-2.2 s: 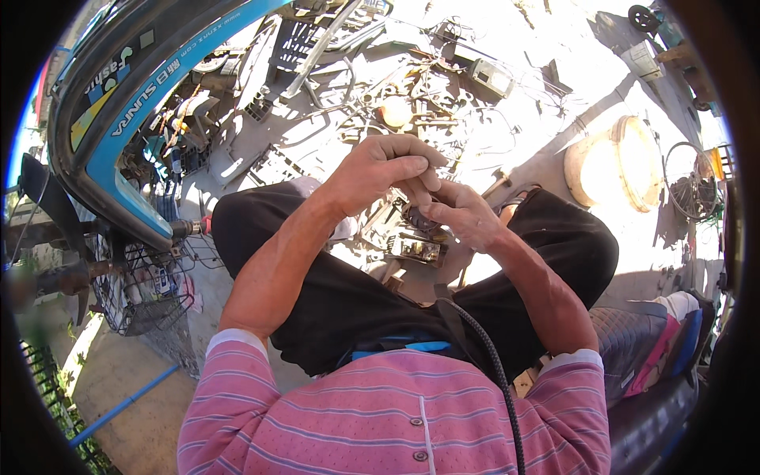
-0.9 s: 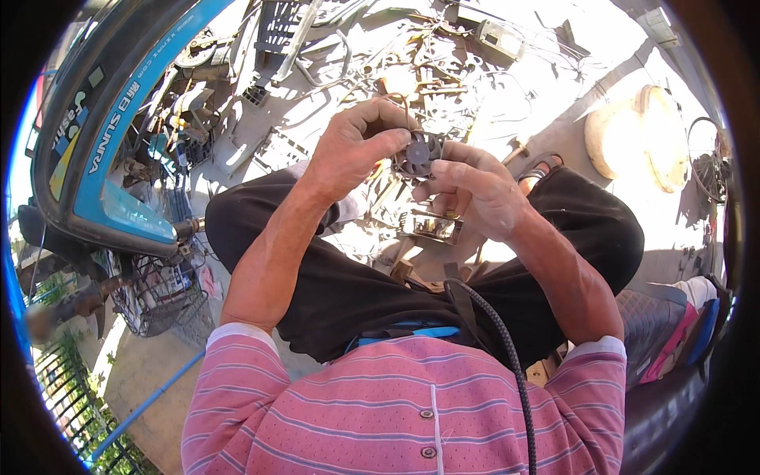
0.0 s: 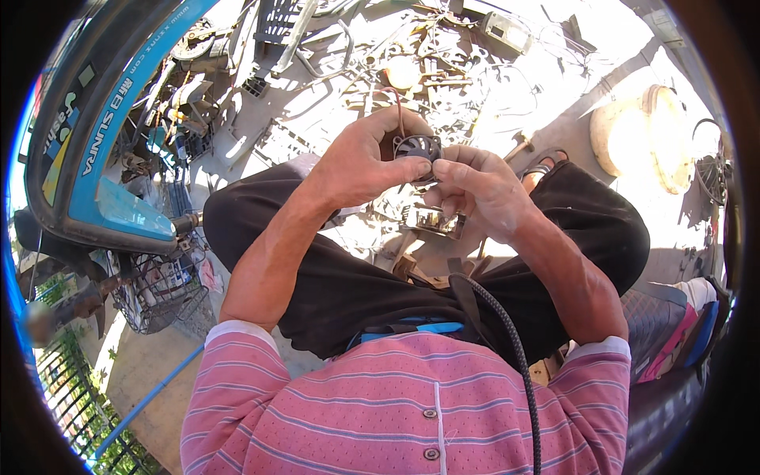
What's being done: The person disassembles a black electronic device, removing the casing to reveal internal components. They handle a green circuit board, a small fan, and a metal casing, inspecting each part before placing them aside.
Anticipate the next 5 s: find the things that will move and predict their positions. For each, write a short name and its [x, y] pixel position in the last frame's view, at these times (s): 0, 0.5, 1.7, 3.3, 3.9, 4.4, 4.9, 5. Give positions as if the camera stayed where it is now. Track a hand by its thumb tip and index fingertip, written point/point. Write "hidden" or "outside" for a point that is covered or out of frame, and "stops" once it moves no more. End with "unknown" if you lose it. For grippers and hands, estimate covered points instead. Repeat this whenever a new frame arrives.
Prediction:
small square cooling fan: [417, 157] [429, 146] [437, 192] [405, 208] stops
left hand: [422, 149]/[424, 143] [396, 122]/[412, 126] [421, 167]/[434, 157] [427, 156]/[439, 160] stops
right hand: [440, 161]/[427, 169] [451, 167]/[452, 142] [464, 149]/[436, 183] [430, 225]/[406, 231] [431, 230]/[408, 233] stops

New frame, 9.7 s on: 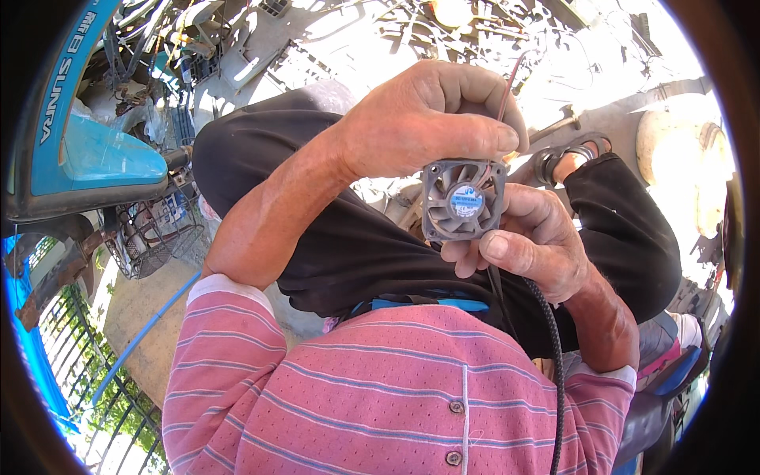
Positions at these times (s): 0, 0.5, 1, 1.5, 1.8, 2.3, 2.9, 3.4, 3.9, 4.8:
small square cooling fan: [464, 199] [464, 201] [470, 154] [479, 122] [477, 119] [469, 111] [496, 149] [538, 138] [509, 126] [466, 97]
left hand: [509, 142]/[518, 142] [508, 143]/[518, 143] [495, 97]/[498, 111] [456, 33]/[468, 50] [463, 59]/[475, 61] [474, 71]/[487, 73] [474, 30]/[499, 36] [476, 56]/[479, 56] [462, 128]/[460, 77] [387, 348]/[377, 339]
right hand: [492, 240]/[453, 225] [490, 240]/[452, 223] [488, 166]/[470, 179] [501, 139]/[502, 138] [497, 137]/[493, 116] [479, 132]/[478, 99] [500, 119]/[478, 122] [538, 134]/[537, 125] [541, 102]/[520, 98] [469, 73]/[463, 68]

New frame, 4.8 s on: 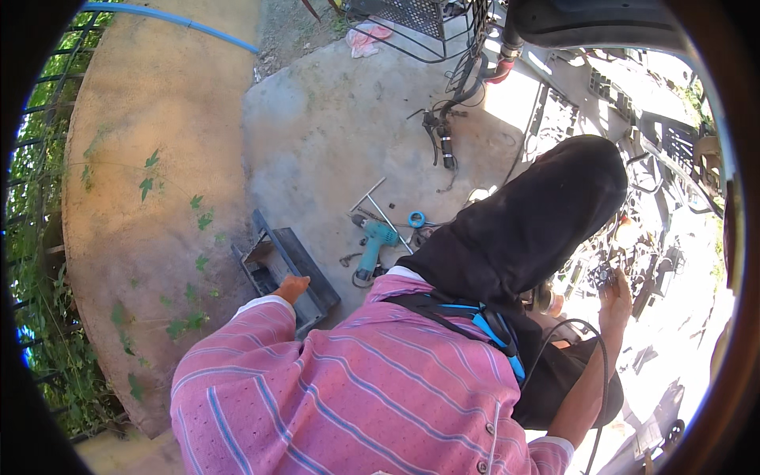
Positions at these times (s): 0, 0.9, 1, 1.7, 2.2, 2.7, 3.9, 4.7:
small square cooling fan: [603, 278] [579, 298] [580, 295] [576, 268] [593, 284] [606, 298] outside hidden
large dark plastic box: [285, 273] [296, 251] [303, 251] [307, 218] [395, 198] [484, 225] [648, 452] hidden
left hand: [303, 293]/[304, 277] [322, 253]/[320, 258] [322, 252]/[320, 257] [335, 221]/[333, 224] [342, 171]/[343, 175] [401, 174]/[401, 163] unknown
right hand: [622, 279]/[617, 270] [601, 304]/[595, 299] [601, 302]/[596, 297] [610, 286]/[603, 280] [633, 322]/[627, 309] [641, 343]/[637, 331] outside outside/[573, 474]

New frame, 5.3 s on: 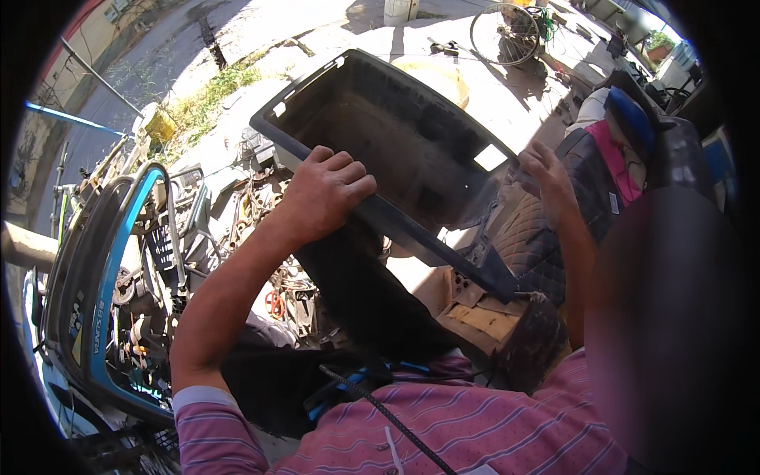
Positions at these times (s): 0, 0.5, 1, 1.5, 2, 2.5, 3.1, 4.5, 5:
large dark plastic box: [386, 166] [423, 198] [416, 186] [412, 156] [397, 145] stops
bunch of black power cords: [454, 226] [454, 226] [454, 226] [454, 226] [454, 226] [454, 226] [451, 221] [424, 57] [412, 78]
left hand: [354, 192]/[366, 187] [373, 212]/[381, 212] [366, 200]/[371, 177] [352, 207]/[349, 197] [360, 202]/[355, 193] [364, 203]/[362, 193] [367, 203]/[365, 196] [345, 201]/[344, 195] [344, 201]/[343, 194]
right hand: [522, 156]/[532, 146] [487, 236]/[492, 234] [473, 228]/[477, 235] [450, 187]/[452, 193] [414, 187]/[414, 192] [439, 242]/[451, 241] [439, 253]/[444, 252] [458, 16]/[456, 21] [445, 36]/[444, 42]

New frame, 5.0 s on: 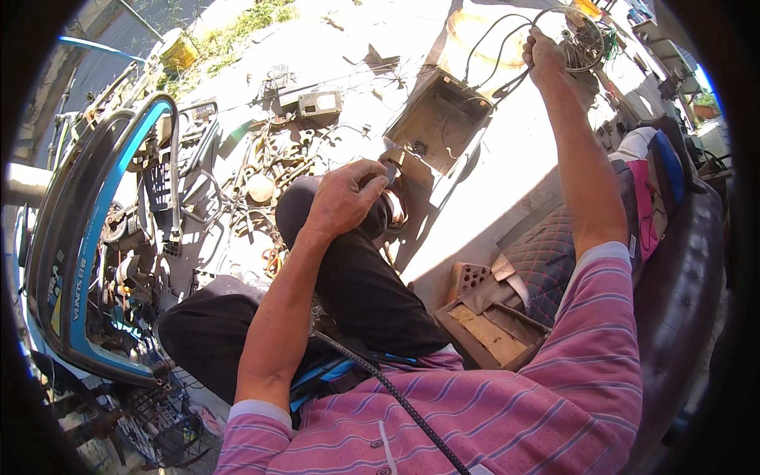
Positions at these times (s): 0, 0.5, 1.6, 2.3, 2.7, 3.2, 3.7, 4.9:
large dark plastic box: [439, 126] [442, 123] [465, 156] [437, 124] stops
bunch of black power cords: [499, 65] [443, 114] [443, 114] hidden hidden hidden hidden hidden
black rectangular device cover: hidden hidden hidden hidden hidden [297, 241] [225, 230] [273, 176]
left hand: [382, 181]/[381, 171] [389, 180]/[387, 172] [237, 230]/[243, 227] [287, 281]/[286, 284] [309, 291]/[310, 294] [277, 261]/[278, 267] [215, 225]/[223, 218] [242, 209]/[263, 211]
right hand: [530, 28]/[527, 34] [435, 176]/[444, 166] [484, 193]/[485, 193] [257, 188]/[262, 185] [256, 177]/[261, 163] [260, 168]/[267, 154] [265, 183]/[278, 174] [257, 149]/[255, 165]

